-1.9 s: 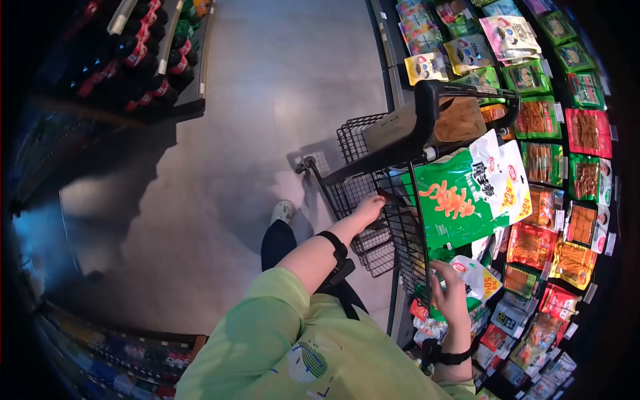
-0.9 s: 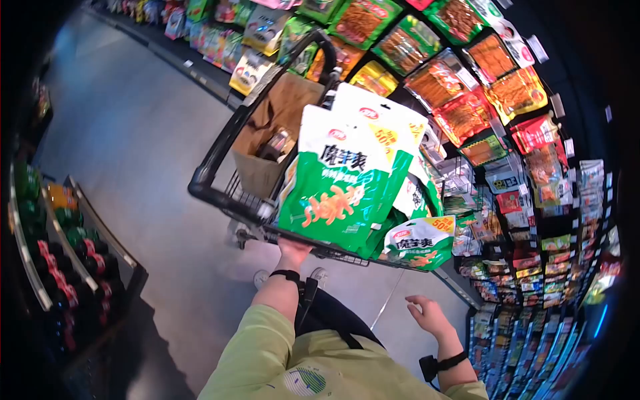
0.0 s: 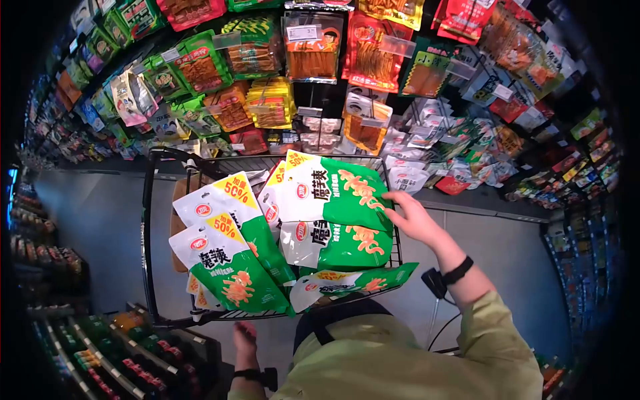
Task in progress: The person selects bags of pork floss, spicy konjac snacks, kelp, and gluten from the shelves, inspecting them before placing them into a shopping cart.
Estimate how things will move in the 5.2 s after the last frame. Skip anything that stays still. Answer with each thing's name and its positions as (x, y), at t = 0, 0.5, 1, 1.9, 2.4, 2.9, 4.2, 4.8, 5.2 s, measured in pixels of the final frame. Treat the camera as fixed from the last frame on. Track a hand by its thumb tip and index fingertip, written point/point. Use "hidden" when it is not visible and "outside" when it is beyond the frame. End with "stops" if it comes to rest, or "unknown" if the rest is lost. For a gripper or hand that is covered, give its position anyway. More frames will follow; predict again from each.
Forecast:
green and white konjac snack bag: (225, 268) (225, 268) (231, 265) (241, 277) (241, 280) (251, 281) (231, 266) (226, 267) (226, 267)
green and white konjac snack bag: (235, 215) (235, 215) (245, 216) (252, 255) (247, 252) (265, 259) (268, 239) stops
green and white konjac snack bag: (332, 188) (328, 194) (324, 201) hidden hidden (347, 190) stops
green and white konjac snack bag: (335, 240) (337, 240) (338, 240) hidden hidden hidden (356, 239) stops
green and white konjac snack bag: (350, 284) (350, 284) (350, 284) (350, 284) (350, 284) (350, 284) (350, 284) (367, 263) (387, 264)
bunch of white gluten snack bags: hidden (236, 186) (236, 186) (235, 199) (243, 194) (246, 188) (221, 185) stops
left hand: (236, 321)/(244, 323) (198, 296)/(184, 283) (199, 228)/(182, 205) (203, 255)/(199, 234) (199, 261)/(189, 242) (208, 268)/(205, 257) (210, 255)/(183, 226) (381, 302)/(387, 303) (406, 291)/(422, 284)

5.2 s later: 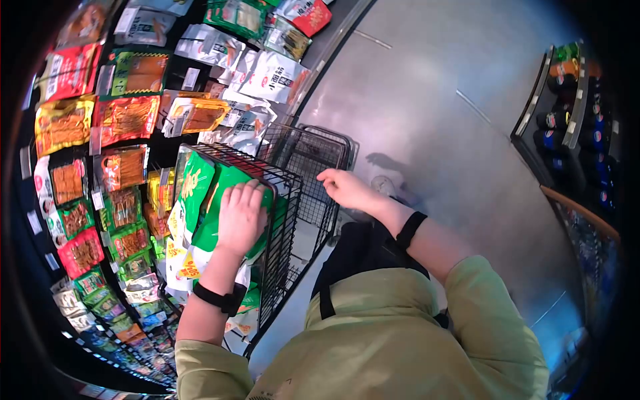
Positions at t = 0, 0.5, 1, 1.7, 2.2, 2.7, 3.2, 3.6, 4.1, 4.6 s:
green and white konjac snack bag: (225, 215) (233, 213) (226, 208) (218, 214) (220, 225) (222, 234) (222, 255) stops
left hand: (260, 210)/(262, 187) (265, 212)/(261, 180) (267, 206)/(265, 176) (268, 213)/(261, 189) (266, 212)/(256, 194) (226, 256)/(226, 245) (274, 328)/(272, 325) (290, 310)/(292, 307) (270, 305)/(275, 300) (264, 282)/(267, 277)
right hand: (328, 184)/(321, 177) (320, 208)/(314, 206) (298, 206)/(294, 202) (272, 165)/(272, 166) (270, 175)/(265, 183) (317, 221)/(309, 228) (266, 251)/(263, 254) (281, 250)/(279, 251) (302, 226)/(301, 225) (239, 285)/(236, 282)

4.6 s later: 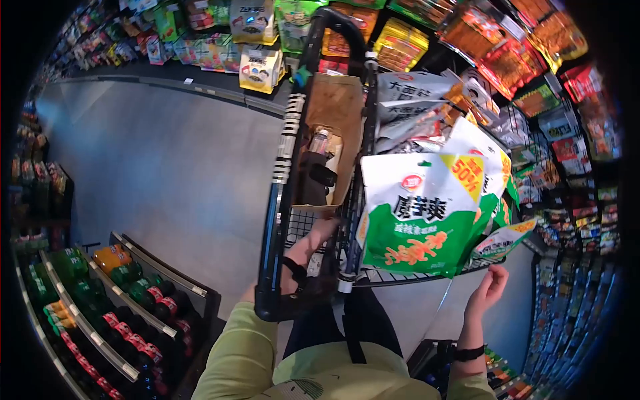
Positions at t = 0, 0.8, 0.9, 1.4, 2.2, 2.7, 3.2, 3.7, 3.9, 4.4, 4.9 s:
green and white konjac snack bag: (418, 213) (418, 213) (418, 213) (422, 224) (420, 268) (445, 245) (442, 268) (466, 245) (472, 248) (473, 267) (471, 257)
green and white konjac snack bag: (485, 175) (485, 175) (485, 175) (480, 199) (423, 181) (412, 173) (390, 174) (400, 167) (405, 165) (394, 176) (383, 174)
green and white konjac snack bag: (493, 162) (493, 162) (493, 162) (493, 162) (493, 162) (494, 163) (485, 187) (495, 178) (498, 168) (505, 179) (492, 200)
green and white konjac snack bag: (498, 209) (498, 209) (498, 209) (498, 209) (498, 209) (491, 217) (485, 224) (492, 219) (498, 230) (485, 237) (472, 243)
yellow-orange snack bag: hidden hidden hidden hidden hidden hidden hidden (521, 115) (521, 115) (521, 115) (475, 161)
left hand: (341, 220)/(340, 218) (174, 256)/(179, 252) (141, 275)/(147, 268) (526, 165)/(529, 141) (470, 223)/(467, 202) (464, 188)/(478, 158) (462, 210)/(460, 203) (475, 170)/(483, 135) (482, 172)/(496, 142) (487, 194)/(489, 186) (491, 187)/(482, 186)
right hand: (492, 271)/(493, 267) (466, 253)/(474, 221) (506, 236)/(507, 198) (494, 191)/(477, 176) (468, 152)/(462, 137) (510, 200)/(512, 198) (463, 143)/(460, 138) (481, 165)/(472, 160) (497, 184)/(484, 178) (506, 202)/(495, 198) (467, 141)/(454, 132)

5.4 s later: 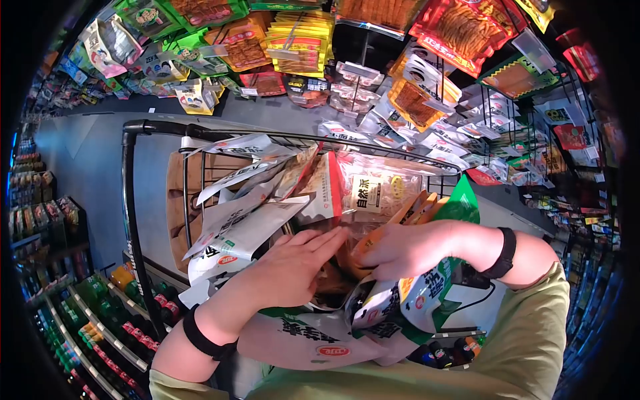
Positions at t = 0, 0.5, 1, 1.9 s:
green and white konjac snack bag: (315, 335) (309, 330) (279, 320) (279, 320)
green and white konjac snack bag: (245, 240) (240, 233) (231, 242) (231, 242)
green and white konjac snack bag: (425, 280) (384, 274) (398, 266) (398, 266)
yellow-orange snack bag: (390, 230) (380, 214) (389, 194) (389, 194)
left hand: (312, 277)/(343, 233) (308, 275)/(330, 236) (247, 370)/(234, 285) (453, 364)/(456, 360)
right hand: (379, 276)/(373, 268) (350, 223)/(343, 226) (447, 170)/(417, 174) (493, 274)/(486, 276)

